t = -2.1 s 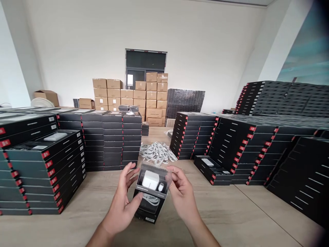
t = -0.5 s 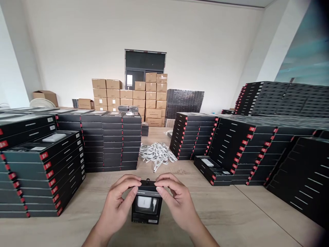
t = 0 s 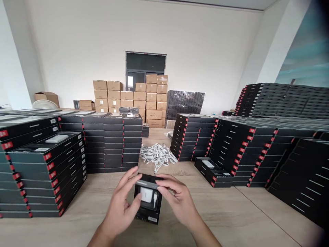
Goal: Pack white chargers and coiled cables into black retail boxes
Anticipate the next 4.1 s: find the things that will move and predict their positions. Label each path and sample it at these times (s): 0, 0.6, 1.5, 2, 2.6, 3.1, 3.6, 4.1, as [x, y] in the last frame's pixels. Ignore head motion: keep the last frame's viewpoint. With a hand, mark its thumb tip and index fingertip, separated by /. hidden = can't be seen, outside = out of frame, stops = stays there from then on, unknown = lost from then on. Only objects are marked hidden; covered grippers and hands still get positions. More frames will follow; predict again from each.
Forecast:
black retail box with window: [148, 200] [83, 131] [55, 131] [51, 135] stops
left hand: [140, 193]/[141, 175] [86, 150]/[85, 123] [37, 157]/[71, 137] unknown
right hand: [159, 185]/[156, 181] [153, 184]/[149, 182] [156, 188]/[151, 190] [156, 190]/[153, 198] [159, 163]/[155, 163] [145, 178]/[148, 185] [149, 172]/[148, 177] [155, 172]/[153, 177]

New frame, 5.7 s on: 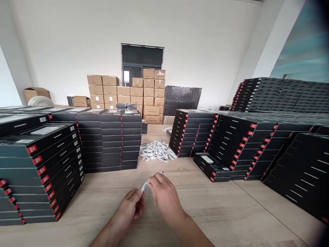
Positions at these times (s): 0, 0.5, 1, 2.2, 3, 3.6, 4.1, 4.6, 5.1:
coiled white cable: [144, 189] [145, 190] [143, 189] [148, 200] [168, 196] stops
black retail box with window: [211, 163] [211, 163] [211, 163] [211, 163] [211, 164] [126, 187] [115, 187] [121, 199] [124, 199]
left hand: [143, 187]/[145, 196] [143, 187]/[145, 196] [141, 186]/[144, 195] [153, 191]/[155, 191] [144, 196]/[145, 194] [122, 180]/[124, 176] [125, 181]/[113, 164] [129, 207]/[145, 185] [130, 205]/[141, 181]
right hand: [150, 181]/[148, 187] [150, 180]/[151, 188] [147, 181]/[149, 178] [149, 178]/[144, 180] [215, 174]/[212, 163] [133, 200]/[139, 174] [129, 211]/[132, 183] [140, 211]/[135, 193] [150, 197]/[146, 179]

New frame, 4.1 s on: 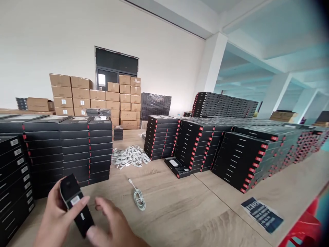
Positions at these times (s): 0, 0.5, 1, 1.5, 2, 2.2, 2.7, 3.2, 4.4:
coiled white cable: [139, 198] [139, 198] [139, 198] [139, 198] [139, 198] [139, 198] [136, 193] [132, 188] [116, 199]
black retail box with window: [77, 204] [85, 216] [89, 215] [89, 211] [73, 223] [53, 229] [48, 233] stops
clear tray with white charger: hidden hidden hidden hidden [118, 186] [126, 191] [111, 225] [106, 196] [102, 196]
left hand: [89, 195]/[75, 177] [94, 223]/[113, 193] [96, 220]/[109, 190] [99, 208]/[105, 181] [88, 216]/[89, 185] [82, 211]/[76, 185] [112, 209]/[112, 209] [109, 194]/[105, 190] [106, 194]/[105, 189]
right hand: [92, 227]/[98, 195] [106, 223]/[102, 205] [119, 205]/[115, 187] [110, 207]/[115, 194] [137, 174]/[135, 176] [139, 175]/[136, 181] [123, 186]/[119, 189] [114, 205]/[117, 206] [117, 188]/[120, 188]

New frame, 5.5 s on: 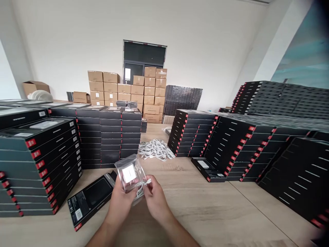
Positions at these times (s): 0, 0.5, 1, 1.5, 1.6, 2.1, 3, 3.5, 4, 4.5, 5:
coiled white cable: [139, 191] [136, 194] [137, 191] [135, 198] [136, 199] [139, 202] [138, 202] [138, 203] [136, 199] [137, 197] [136, 202]
clear tray with white charger: [132, 180] [130, 182] [130, 179] [132, 186] [131, 187] [136, 190] [135, 190] [134, 189] [132, 187] [131, 186] [133, 189]
left hand: [141, 185]/[131, 171] [139, 187]/[131, 176] [139, 188]/[132, 172] [131, 184]/[134, 175] [132, 185]/[135, 175] [137, 187]/[139, 174] [138, 188]/[138, 171] [138, 188]/[137, 171] [136, 186]/[134, 168] [134, 183]/[130, 167] [134, 190]/[135, 172]
right hand: [143, 185]/[142, 183] [144, 184]/[142, 181] [147, 179]/[147, 182] [146, 180]/[147, 180] [146, 181]/[146, 181] [146, 180]/[145, 176] [145, 183]/[142, 178] [141, 183]/[140, 180] [141, 180]/[141, 180] [143, 177]/[144, 180] [142, 180]/[138, 175]

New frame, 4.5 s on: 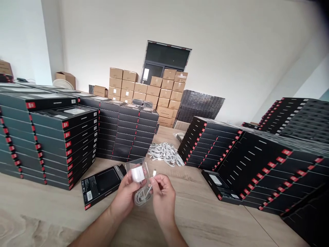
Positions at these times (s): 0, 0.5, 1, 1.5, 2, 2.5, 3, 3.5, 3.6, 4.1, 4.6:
coiled white cable: [143, 195] [142, 200] [143, 206] [137, 201] [136, 202] [137, 198] [134, 226] [146, 189] [142, 183] [141, 181] [149, 197]
black retail box with window: [103, 185] [103, 185] [103, 185] [103, 185] [103, 185] [103, 185] [103, 185] [104, 191] [106, 196] [118, 187] [139, 196]
clear tray with white charger: [140, 183] [141, 186] [141, 191] [136, 187] [136, 188] [135, 184] [140, 210] [153, 184] [151, 180] [150, 179] [160, 195]
left hand: [143, 181]/[141, 165] [143, 187]/[145, 170] [141, 192]/[145, 177] [134, 190]/[139, 173] [133, 190]/[139, 174] [131, 187]/[138, 163] [137, 199]/[148, 182] [120, 191]/[125, 176] [122, 196]/[128, 179] [130, 192]/[138, 165] [144, 209]/[151, 173]
right hand: [153, 177]/[153, 180] [151, 180]/[147, 174] [150, 182]/[146, 176] [147, 193]/[143, 173] [149, 189]/[142, 175] [151, 186]/[150, 172] [156, 183]/[153, 175] [172, 178]/[169, 172] [172, 179]/[170, 171] [170, 179]/[167, 169] [161, 199]/[156, 186]

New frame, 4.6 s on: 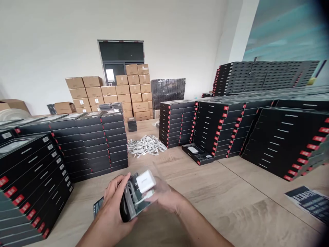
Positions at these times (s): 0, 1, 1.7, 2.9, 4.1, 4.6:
black retail box with window: [118, 202] [137, 198] [137, 193] [127, 184] [10, 140] [4, 141]
clear tray with white charger: [141, 189] [134, 185] [137, 194] [126, 181] hidden hidden
left hand: [132, 211]/[129, 173] [128, 196]/[126, 175] [124, 190]/[128, 185] [125, 203]/[119, 163] outside/[28, 143] [134, 188]/[141, 185]
right hand: [141, 194]/[136, 183] [145, 175]/[143, 173] [146, 180]/[144, 181] [150, 168]/[146, 162] [143, 180]/[140, 183] [152, 161]/[151, 158]

